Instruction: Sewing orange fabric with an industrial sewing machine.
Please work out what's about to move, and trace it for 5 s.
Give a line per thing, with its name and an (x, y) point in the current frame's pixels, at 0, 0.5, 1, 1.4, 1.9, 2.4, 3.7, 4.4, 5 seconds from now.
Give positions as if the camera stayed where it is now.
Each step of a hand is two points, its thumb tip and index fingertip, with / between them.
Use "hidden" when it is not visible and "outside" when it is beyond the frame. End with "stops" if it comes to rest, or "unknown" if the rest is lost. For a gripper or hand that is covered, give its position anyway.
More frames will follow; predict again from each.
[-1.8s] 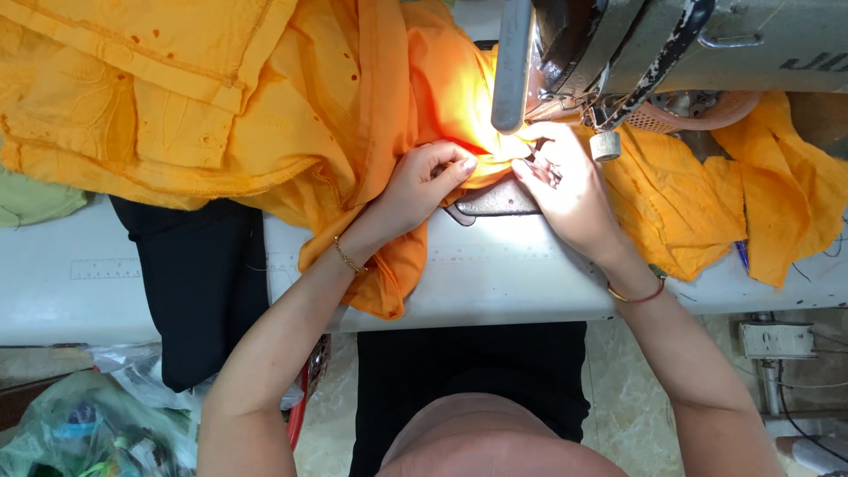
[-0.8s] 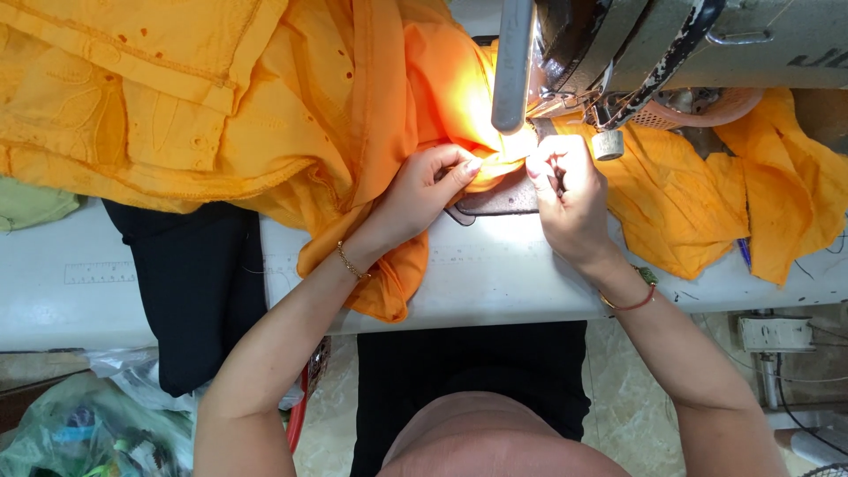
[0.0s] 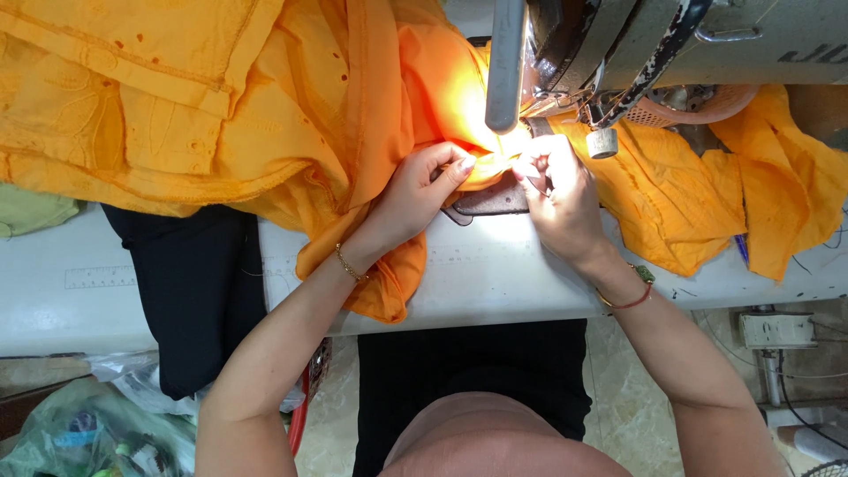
large orange garment: (315, 126) (317, 125) (316, 127) (307, 122) (296, 132) (297, 138) stops
metal thread snips: (545, 179) (553, 188) (531, 203) (472, 173) (497, 202) (544, 261) (507, 224) (514, 214) (555, 173)
left hand: (472, 164)/(469, 180) (473, 176)/(466, 175) (498, 193)/(499, 183) (451, 155)/(446, 152) (465, 197)/(464, 190) (478, 208)/(486, 194) (481, 255)/(497, 241) (491, 238)/(476, 208) (408, 217)/(394, 214)
right hand: (521, 171)/(532, 156) (539, 181)/(544, 163) (512, 197)/(522, 187) (482, 170)/(474, 142) (488, 197)/(484, 182) (524, 222)/(514, 242) (496, 237)/(510, 221) (499, 219)/(521, 210) (529, 173)/(535, 161)

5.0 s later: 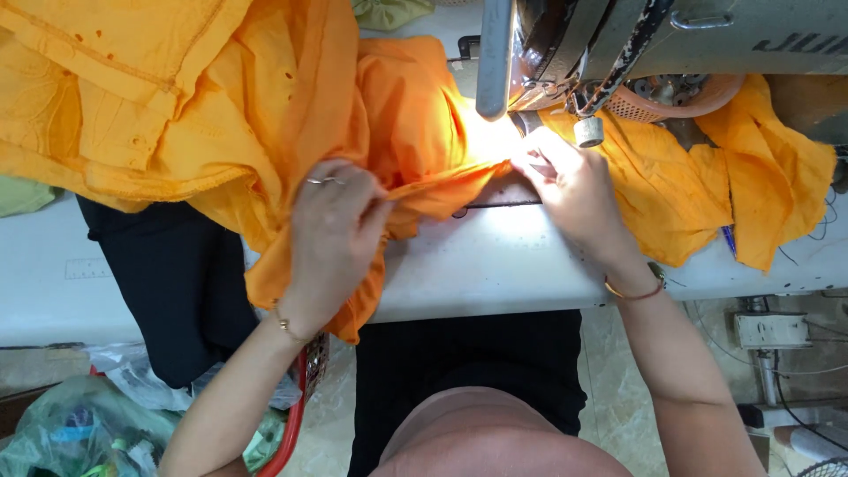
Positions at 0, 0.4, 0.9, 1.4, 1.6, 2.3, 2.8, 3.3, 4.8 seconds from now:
metal thread snips: (541, 164) (535, 189) (533, 197) (530, 215) (525, 219) (526, 221) (509, 222) (529, 217) (560, 221)
left hand: (395, 207)/(382, 204) (416, 215)/(403, 189) (412, 208)/(405, 215) (491, 313)/(482, 296) (476, 248)/(480, 245) (445, 208)/(456, 202) (460, 216)/(479, 205) (462, 221)/(478, 206) (509, 216)/(508, 205)
right hand: (515, 164)/(521, 153) (509, 188)/(525, 169) (518, 195)/(534, 188) (505, 204)/(519, 196) (501, 206)/(519, 200) (493, 207)/(502, 192) (482, 210)/(486, 195) (499, 199)/(508, 195) (535, 196)/(540, 200)

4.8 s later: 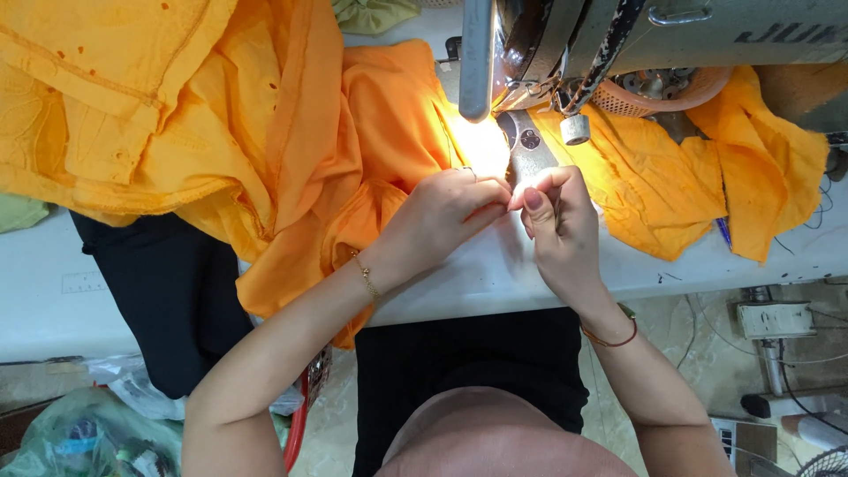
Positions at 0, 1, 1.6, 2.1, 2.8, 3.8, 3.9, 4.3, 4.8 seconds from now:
large orange garment: (273, 140) (281, 141) (281, 141) (277, 143) (283, 138) (284, 136) (285, 139) (288, 142) (300, 138)
metal thread snips: (556, 216) (515, 240) (516, 235) (545, 197) (585, 172) (523, 141) (528, 141) (618, 175) hidden
left hand: (505, 213)/(504, 202) (480, 166)/(478, 165) (479, 172)/(482, 165) (480, 173)/(480, 170) (482, 169)/(467, 159) (468, 176)/(466, 165) (464, 181)/(460, 174) (440, 226)/(432, 221) (468, 221)/(456, 210)
right hand: (531, 192)/(536, 196) (515, 193)/(492, 224) (518, 187)/(499, 219) (525, 197)/(522, 202) (558, 185)/(573, 183) (506, 149)/(514, 151) (508, 156)/(508, 157) (582, 172)/(586, 178) outside

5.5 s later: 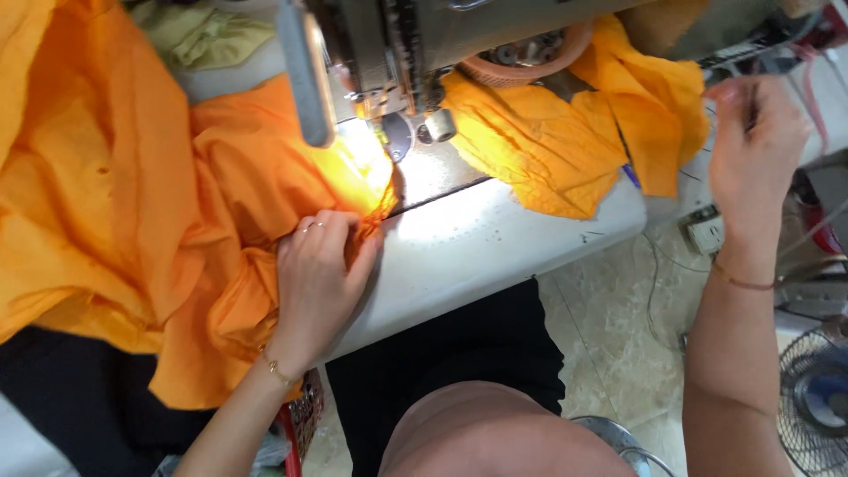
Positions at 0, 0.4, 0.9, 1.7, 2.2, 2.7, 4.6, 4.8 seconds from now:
large orange garment: (139, 215) (150, 217) (138, 216) (148, 209) (146, 211) (148, 209) (175, 205) (166, 205)
metal thread snips: hidden (422, 187) (414, 161) (419, 164) (416, 168) (419, 160) (434, 167) (438, 175)
left hand: (381, 246)/(356, 228) (346, 234)/(343, 221) (300, 190)/(304, 188) (330, 179)/(339, 186) (351, 194)/(361, 189) (334, 190)/(347, 196) unknown
right hand: (738, 94)/(723, 103) (406, 201)/(397, 173) (391, 173)/(388, 165) (396, 183)/(407, 170) (396, 179)/(417, 172) (408, 168)/(412, 156) (438, 174)/(452, 167) (434, 185)/(442, 169)

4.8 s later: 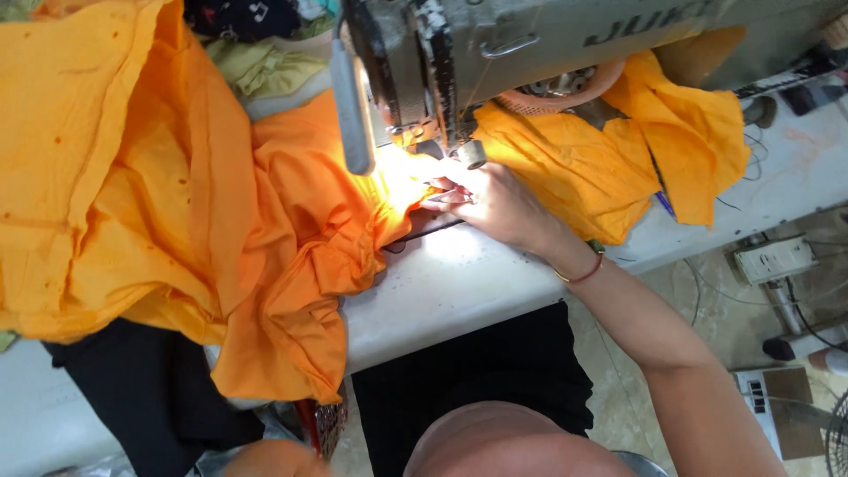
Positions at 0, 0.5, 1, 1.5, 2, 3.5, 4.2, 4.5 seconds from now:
large orange garment: (205, 219) (193, 234) (201, 230) stops
metal thread snips: (450, 195) (437, 215) (444, 216) (435, 213) (430, 210) (438, 191) (425, 205) (423, 204)
left hand: (362, 388)/(346, 358) (375, 238)/(368, 238) (442, 292)/(438, 283) (379, 206)/(390, 196) (355, 183)/(381, 189) (375, 196)/(393, 189) stops
right hand: (446, 205)/(455, 189) (438, 210)/(436, 198) (444, 207)/(443, 194) (426, 203)/(418, 191) (424, 203)/(418, 192) (430, 188)/(434, 179) (415, 209)/(414, 185) (414, 208)/(413, 185)

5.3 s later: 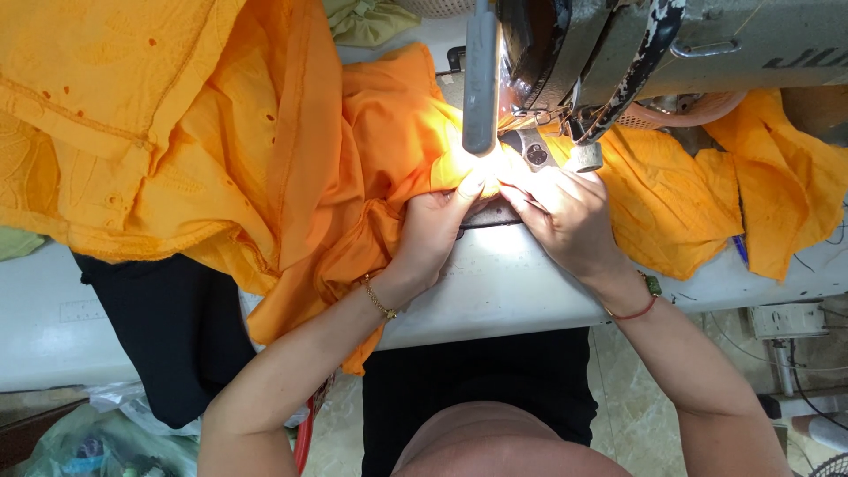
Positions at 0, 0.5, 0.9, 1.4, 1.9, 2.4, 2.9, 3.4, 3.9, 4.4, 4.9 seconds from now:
metal thread snips: (533, 201) (541, 196) (548, 191) (554, 210) (529, 180) (516, 182) (514, 182) (511, 182) (527, 191) (534, 193) (537, 184)
left hand: (476, 179)/(489, 170) (482, 184)/(491, 174) (478, 180)/(490, 169) (464, 171)/(481, 183) (457, 166)/(480, 188) (456, 164)/(486, 176) (456, 168)/(483, 177) (458, 167)/(483, 177) (464, 194)/(483, 199) (485, 190)/(486, 173) (472, 178)/(479, 180)
right hand: (506, 192)/(511, 180) (521, 205)/(536, 202) (524, 190)/(535, 176) (526, 197)/(531, 189) (513, 192)/(536, 172) (504, 198)/(517, 172) (506, 197)/(520, 177) (505, 195)/(518, 176) (505, 196)/(525, 172) (512, 190)/(517, 177) (513, 188)/(526, 161)

